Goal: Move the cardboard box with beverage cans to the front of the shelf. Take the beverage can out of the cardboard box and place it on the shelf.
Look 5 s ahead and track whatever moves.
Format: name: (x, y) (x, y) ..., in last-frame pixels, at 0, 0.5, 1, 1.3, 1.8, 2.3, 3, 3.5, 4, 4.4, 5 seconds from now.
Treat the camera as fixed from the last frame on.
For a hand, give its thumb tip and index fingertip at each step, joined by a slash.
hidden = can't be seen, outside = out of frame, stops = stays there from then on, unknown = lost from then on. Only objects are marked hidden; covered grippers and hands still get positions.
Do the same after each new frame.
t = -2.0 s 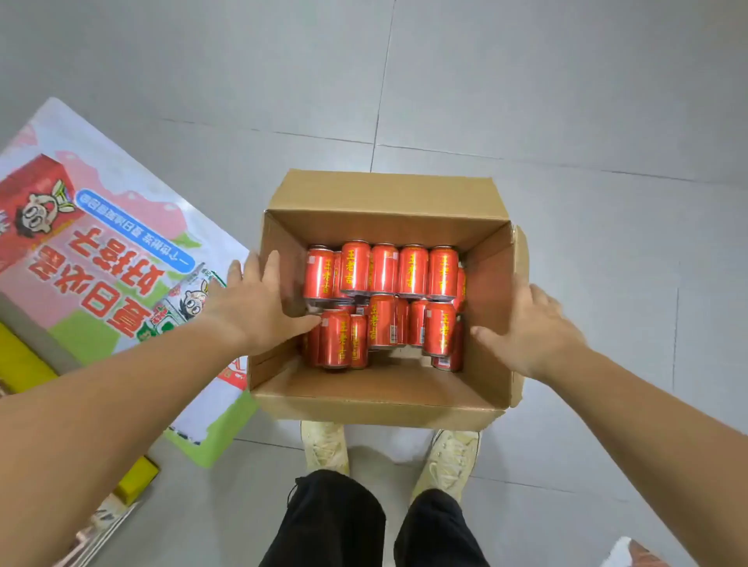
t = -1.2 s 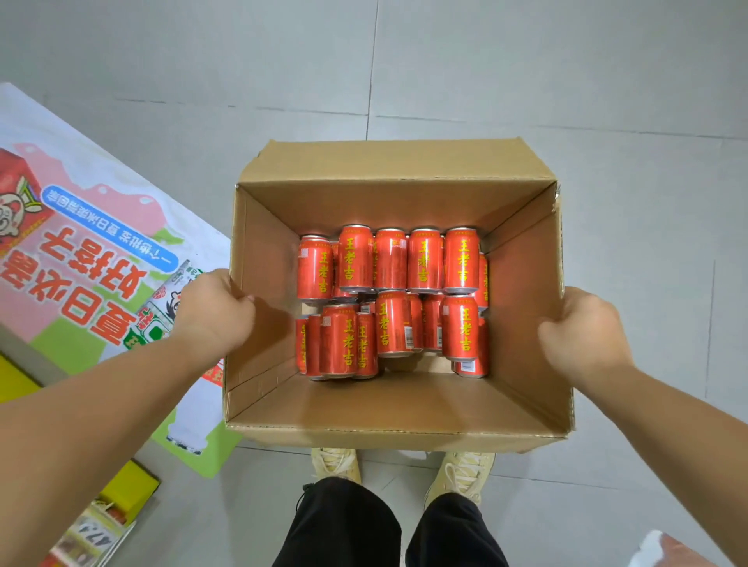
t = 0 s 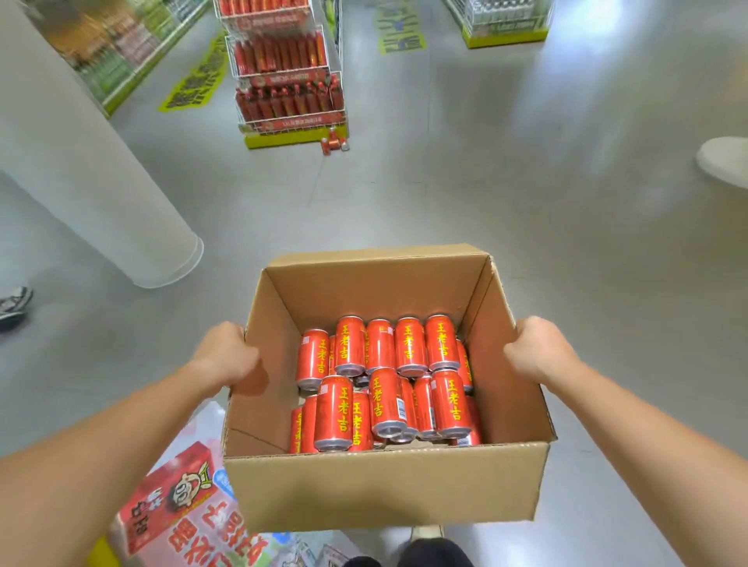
open cardboard box: (386, 386) (326, 211) (285, 110) (269, 75) (246, 52) (238, 48) (250, 94) (264, 122) (271, 128) stops
red beverage can: (334, 413) (290, 226) (259, 125) (250, 93) (230, 69) (227, 66) (242, 110) (257, 138) (261, 146) stops
red beverage can: (451, 403) (375, 222) (321, 122) (302, 88) (274, 67) (263, 65) (273, 114) (285, 140) (290, 148) stops
red beverage can: (311, 426) (270, 222) (244, 116) (238, 83) (217, 55) (217, 51) (234, 96) (250, 125) (253, 132) (250, 120) (250, 120)
red beverage can: (388, 402) (331, 225) (288, 125) (274, 90) (250, 68) (244, 64) (256, 110) (269, 137) (273, 145) stops
red beverage can: (361, 421) (308, 225) (272, 121) (261, 88) (238, 64) (233, 61) (246, 107) (261, 135) (265, 143) stops
red beverage can: (442, 343) (370, 195) (317, 105) (296, 71) (270, 54) (261, 53) (272, 102) (286, 129) (290, 136) stops
red beverage can: (351, 345) (299, 195) (264, 102) (251, 69) (230, 48) (228, 45) (244, 90) (260, 118) (263, 125) (261, 118) (261, 118)
red beverage can: (410, 346) (349, 204) (303, 114) (285, 82) (262, 64) (253, 62) (267, 109) (281, 135) (285, 142) stops
left hand: (245, 361)/(243, 362) (219, 202)/(219, 196) (206, 106)/(208, 104) (205, 79)/(206, 81) (194, 57)/(193, 54) (198, 50)/(193, 47) (222, 97)/(221, 95) (239, 124)/(238, 125) (244, 130)/(244, 132) (252, 117)/(248, 115) (265, 143)/(259, 145)
right hand: (523, 351)/(519, 355) (422, 166)/(419, 170) (353, 83)/(350, 85) (326, 54)/(323, 56) (291, 37)/(292, 37) (274, 44)/(272, 42) (280, 93)/(279, 93) (291, 120)/(292, 121) (293, 126)/(296, 128) (281, 116)/(287, 116) (284, 145)/(292, 145)

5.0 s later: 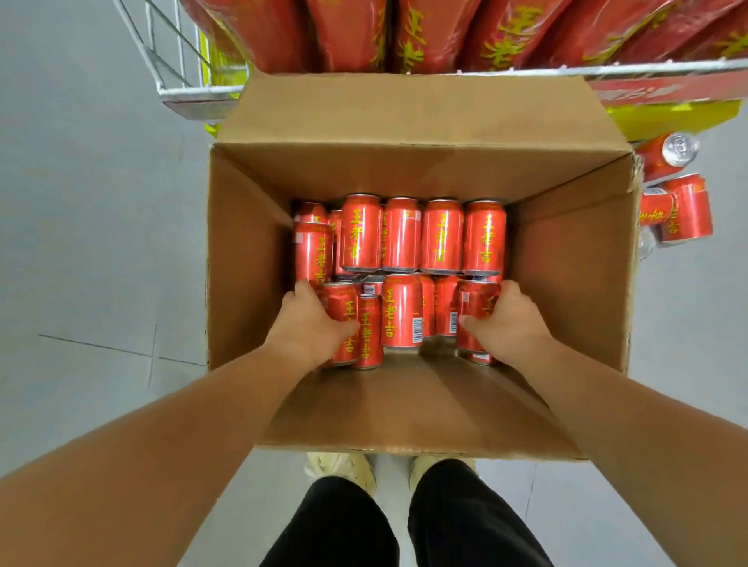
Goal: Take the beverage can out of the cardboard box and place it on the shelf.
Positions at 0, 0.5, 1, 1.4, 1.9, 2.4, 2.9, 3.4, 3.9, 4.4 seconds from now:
red beverage can: (340, 318) (341, 317) (344, 270) hidden hidden hidden hidden hidden hidden hidden
red beverage can: (475, 316) (474, 312) (517, 270) hidden hidden hidden hidden hidden hidden hidden
left hand: (363, 324)/(318, 282) (373, 330)/(330, 294) (395, 302)/(349, 241) unknown
right hand: (460, 320)/(491, 292) (443, 312)/(476, 306) (472, 286)/(531, 251) unknown

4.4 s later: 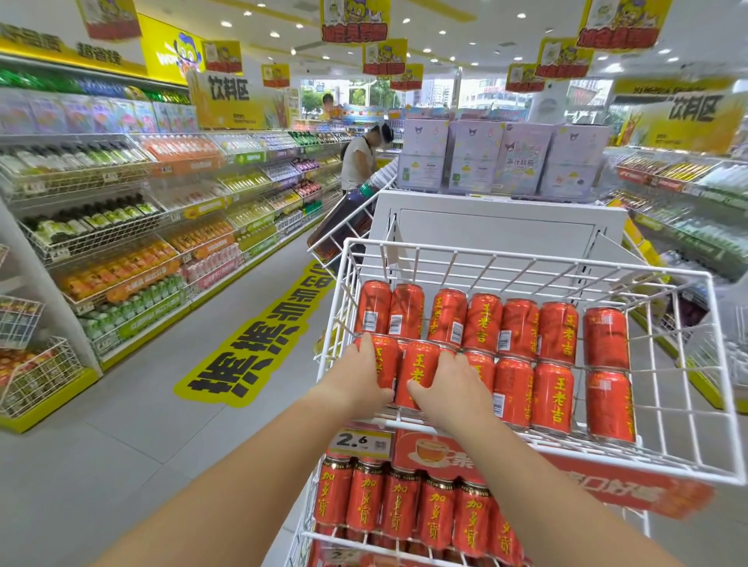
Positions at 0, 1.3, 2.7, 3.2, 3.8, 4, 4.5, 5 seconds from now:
red beverage can: outside outside outside outside outside outside outside (368, 431)
red beverage can: outside outside outside outside outside outside outside (495, 479)
left hand: (395, 396)/(372, 341) outside outside outside outside outside outside (388, 485)/(365, 433)
right hand: (409, 375)/(438, 361) outside outside outside outside outside outside (463, 487)/(497, 469)

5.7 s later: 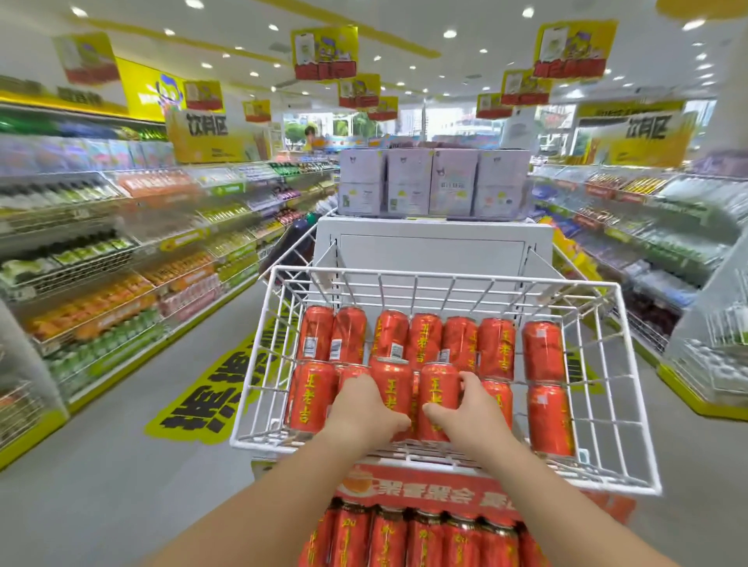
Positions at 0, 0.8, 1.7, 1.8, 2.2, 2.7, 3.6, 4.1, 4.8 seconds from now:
left hand: (410, 423)/(388, 418) (420, 420)/(384, 361) (410, 431)/(369, 353) (405, 437)/(366, 357) (344, 463)/(311, 374) outside/(277, 467) outside outside outside
right hand: (426, 405)/(445, 380) (426, 411)/(445, 382) (416, 407)/(446, 379) (411, 407)/(453, 370) (410, 429)/(453, 385) (353, 552)/(415, 479) outside outside outside

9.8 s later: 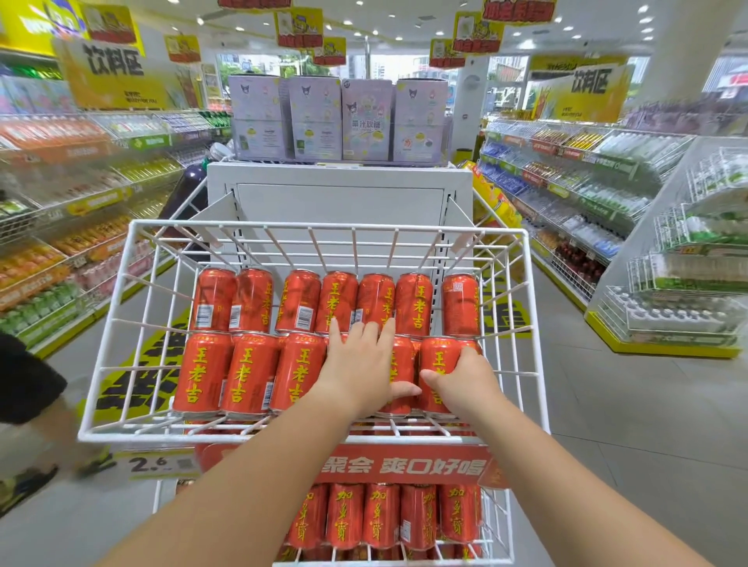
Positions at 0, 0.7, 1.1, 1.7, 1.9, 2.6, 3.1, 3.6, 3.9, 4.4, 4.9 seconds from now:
red beverage can: (399, 374) (397, 373) (335, 394) (335, 394) (335, 394) hidden hidden hidden hidden hidden hidden
red beverage can: (441, 374) (442, 375) (381, 400) (381, 400) (381, 400) hidden hidden hidden hidden hidden hidden
left hand: (423, 383)/(390, 313) (416, 392)/(378, 313) (340, 417)/(306, 337) outside/(167, 482) outside/(148, 534) outside outside outside outside outside outside
right hand: (419, 369)/(444, 355) (421, 370)/(467, 337) (373, 386)/(413, 341) (167, 551)/(266, 452) outside/(227, 505) outside outside outside outside outside outside

